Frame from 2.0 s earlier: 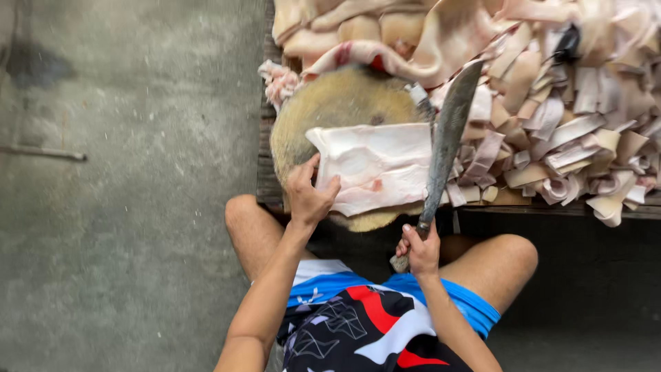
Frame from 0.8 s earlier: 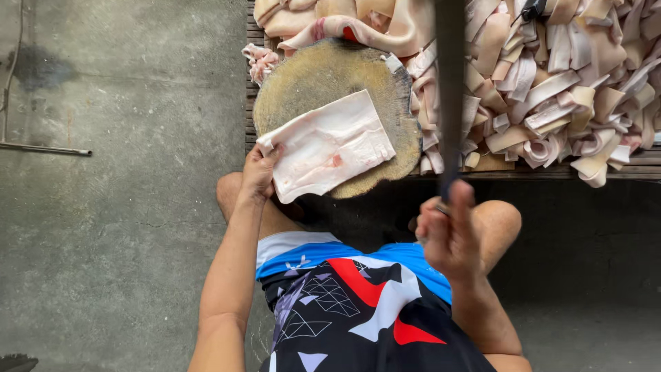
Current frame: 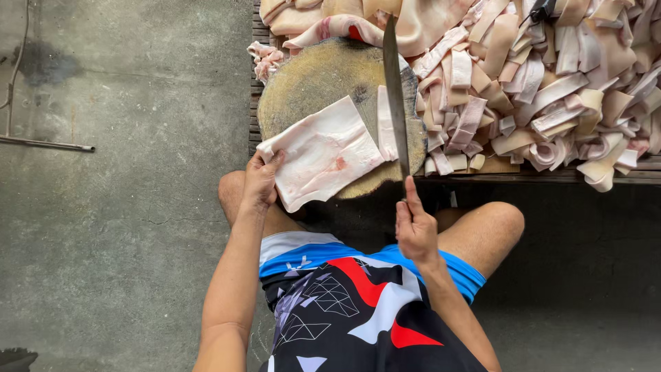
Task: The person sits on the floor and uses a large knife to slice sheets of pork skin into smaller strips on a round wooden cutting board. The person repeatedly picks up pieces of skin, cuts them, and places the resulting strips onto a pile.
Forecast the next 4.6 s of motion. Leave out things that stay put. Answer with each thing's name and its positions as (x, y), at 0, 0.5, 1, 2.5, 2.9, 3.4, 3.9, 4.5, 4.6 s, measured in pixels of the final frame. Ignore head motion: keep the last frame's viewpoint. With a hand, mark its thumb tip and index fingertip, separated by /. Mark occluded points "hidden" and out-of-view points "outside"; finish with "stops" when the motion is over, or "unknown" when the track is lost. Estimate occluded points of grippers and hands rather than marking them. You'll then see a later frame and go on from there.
large knife: (398, 114) (379, 123) (366, 144) (347, 148) (407, 127) (389, 141) (359, 119) (360, 141) (371, 124)
rectangular pork skin sheet: (323, 153) (325, 155) (325, 156) (314, 163) (318, 152) (328, 164) (325, 164) (321, 167) (324, 161)
left hand: (282, 152)/(280, 144) (288, 150)/(287, 143) (293, 150)/(291, 142) (295, 151)/(293, 144) (295, 146)/(292, 137) (320, 153)/(308, 129) (299, 153)/(298, 143) (316, 142)/(312, 134) (316, 138)/(312, 129)
right hand: (399, 206)/(410, 178) (399, 213)/(406, 182) (384, 212)/(386, 187) (369, 220)/(370, 194) (410, 195)/(421, 166) (395, 221)/(406, 191) (390, 224)/(399, 190) (381, 208)/(388, 182) (387, 202)/(396, 175)

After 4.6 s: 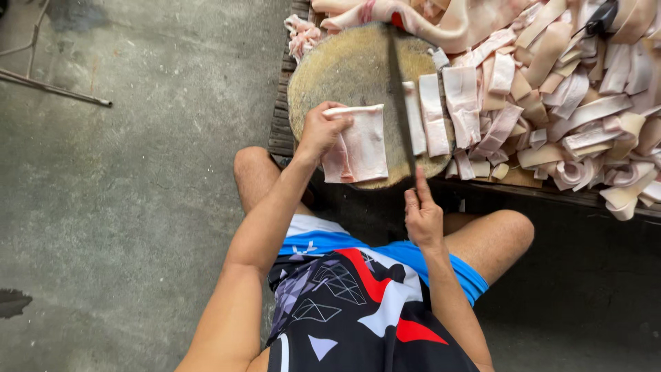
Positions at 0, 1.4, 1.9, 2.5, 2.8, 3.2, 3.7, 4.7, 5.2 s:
large knife: (403, 114) (400, 125) (374, 137) (399, 110) (378, 144) (540, 137) (550, 151) (530, 145) (518, 150)
long pork skin sheet: (454, 29) (454, 29) (454, 29) (454, 29) (454, 29) (454, 29) (454, 29) (454, 30) (448, 2)
bunch of pork skin strips: hidden hidden (417, 121) (417, 121) (417, 121) (467, 118) (496, 119) stops
left hand: (346, 121)/(342, 112) (337, 149)/(339, 148) (344, 151)/(344, 150) (322, 155)/(323, 157) (334, 144)/(331, 138) (407, 149)/(446, 120) (443, 136)/(504, 120) (467, 66)/(469, 16) outside
right hand: (407, 194)/(419, 168) (411, 204)/(421, 175) (392, 207)/(395, 182) (400, 226)/(412, 205) (395, 214)/(400, 186) (492, 220)/(525, 191) (498, 214)/(510, 199) (491, 216)/(481, 194) (481, 205)/(465, 210)

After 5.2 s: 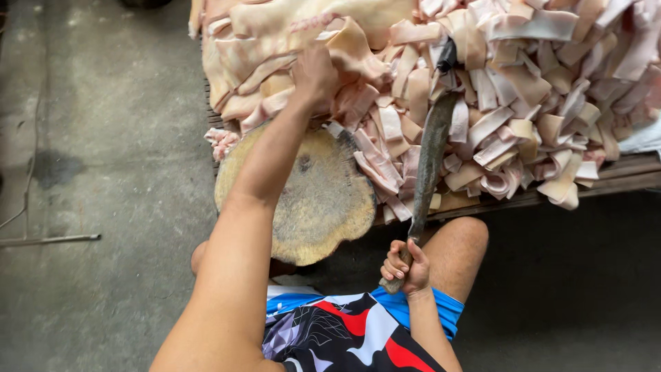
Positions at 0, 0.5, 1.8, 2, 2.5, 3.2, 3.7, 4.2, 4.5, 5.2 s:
large knife: (428, 181) (429, 187) (345, 186) (343, 182) (336, 188) (383, 165) (340, 184) (330, 192) (333, 188) (456, 193)
long pork skin sheet: (341, 62) (360, 26) (332, 183) (332, 184) (323, 182) (324, 191) stops
left hand: (331, 67)/(325, 57) (245, 30)/(239, 9) (247, 220)/(251, 213) (238, 215)/(241, 205) (232, 219)/(235, 210) (230, 231)/(232, 221) (231, 229)/(234, 219) (230, 230)/(232, 219) (234, 230)/(238, 220) (238, 228)/(240, 217)
right hand: (413, 241)/(396, 251) (424, 245)/(407, 253) (363, 259)/(374, 226) (372, 263)/(383, 224) (364, 258)/(365, 236) (377, 288)/(383, 273) (366, 258)/(366, 227) (359, 259)/(358, 236) (359, 266)/(358, 239) (360, 276)/(357, 260)

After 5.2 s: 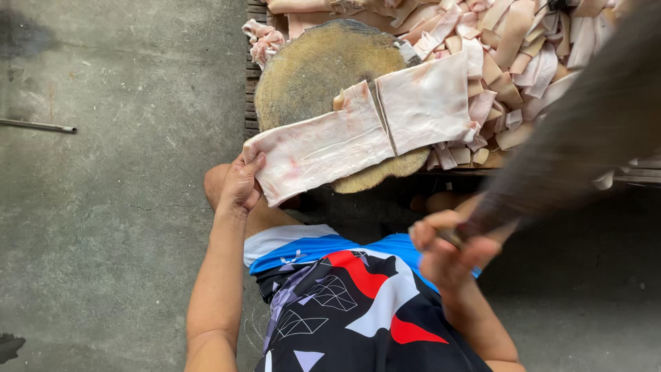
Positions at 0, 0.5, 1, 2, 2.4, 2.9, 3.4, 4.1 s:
large knife: (568, 145) (361, 123) (389, 102) (399, 128) (398, 133) (400, 136) (396, 122) (344, 133)
long pork skin sheet: (356, 132) (309, 156) (308, 150) (355, 152) (354, 78) (338, 72) stops
left hand: (263, 155)/(265, 145) (260, 159)/(262, 148) (262, 159)/(263, 147) (330, 123)/(339, 109) (317, 60)/(310, 47) (318, 111)/(325, 95) (313, 163)/(312, 158) (316, 172)/(312, 171)
right hand: (420, 221)/(424, 203) (383, 209)/(389, 180) (400, 229)/(403, 201) (402, 192)/(413, 164) (403, 195)/(412, 168) (404, 196)/(414, 168) (394, 214)/(409, 184) (379, 246)/(383, 218)

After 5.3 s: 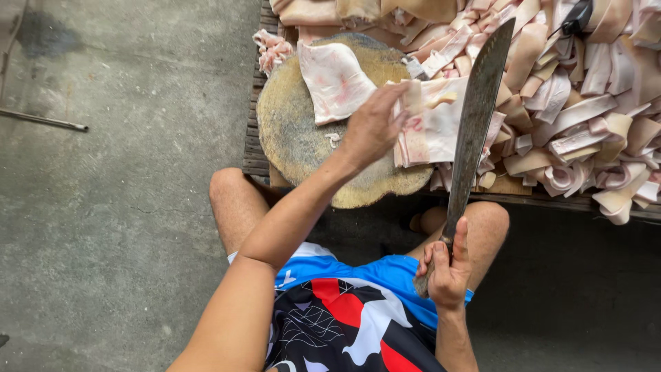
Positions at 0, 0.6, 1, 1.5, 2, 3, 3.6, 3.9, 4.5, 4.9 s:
large knife: (469, 150) (414, 151) (485, 137) (383, 131) (475, 117) (362, 120) (366, 137) (395, 140) (359, 146) (347, 133)
long pork skin sheet: (336, 81) (373, 72) (436, 82) (345, 158) (340, 161) (335, 159) (329, 160) (336, 159) (321, 167) (330, 168)
left hand: (404, 115)/(393, 90) (363, 53)/(361, 40) (385, 77)/(383, 47) (301, 152)/(303, 143) (296, 158)/(297, 147) (297, 150)/(298, 144) (301, 148)/(301, 140) (310, 144)/(311, 135) (313, 150)/(307, 140) (307, 154)/(310, 150)
right hand: (436, 250)/(460, 222) (416, 231)/(428, 204) (468, 193)/(485, 165) (393, 228)/(401, 200) (431, 262)/(455, 241) (386, 230)/(394, 196) (388, 217)/(393, 188) (394, 220)/(403, 190) (376, 240)/(382, 210) (372, 230)/(378, 197)

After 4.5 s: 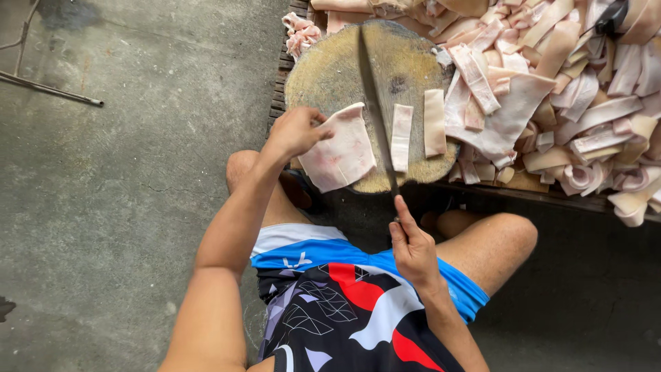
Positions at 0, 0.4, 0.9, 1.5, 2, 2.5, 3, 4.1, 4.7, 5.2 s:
large knife: (379, 129) (370, 115) (376, 133) (370, 126) (502, 113) (469, 120) (386, 130) (508, 152) (505, 157) (527, 155)
long pork skin sheet: (339, 150) (348, 151) (350, 147) (360, 143) (362, 142) (351, 148) (348, 151) hidden hidden hidden
bunch of pork skin strips: (418, 129) (418, 129) (418, 129) (418, 129) (418, 129) (418, 129) (418, 129) (472, 113) (479, 64) outside
left hand: (330, 132)/(323, 123) (324, 136)/(326, 133) (327, 131)/(328, 128) (337, 126)/(336, 121) (335, 127)/(335, 121) (309, 128)/(309, 119) (343, 143)/(338, 125) (382, 168)/(440, 127) (400, 105)/(412, 83) outside
right hand: (392, 225)/(399, 195) (390, 214)/(398, 180) (390, 211)/(395, 184) (383, 212)/(387, 187) (408, 233)/(422, 208) (431, 252)/(456, 226) (394, 217)/(404, 187) (468, 227)/(480, 206) (464, 233)/(483, 206) (478, 229)/(497, 207)

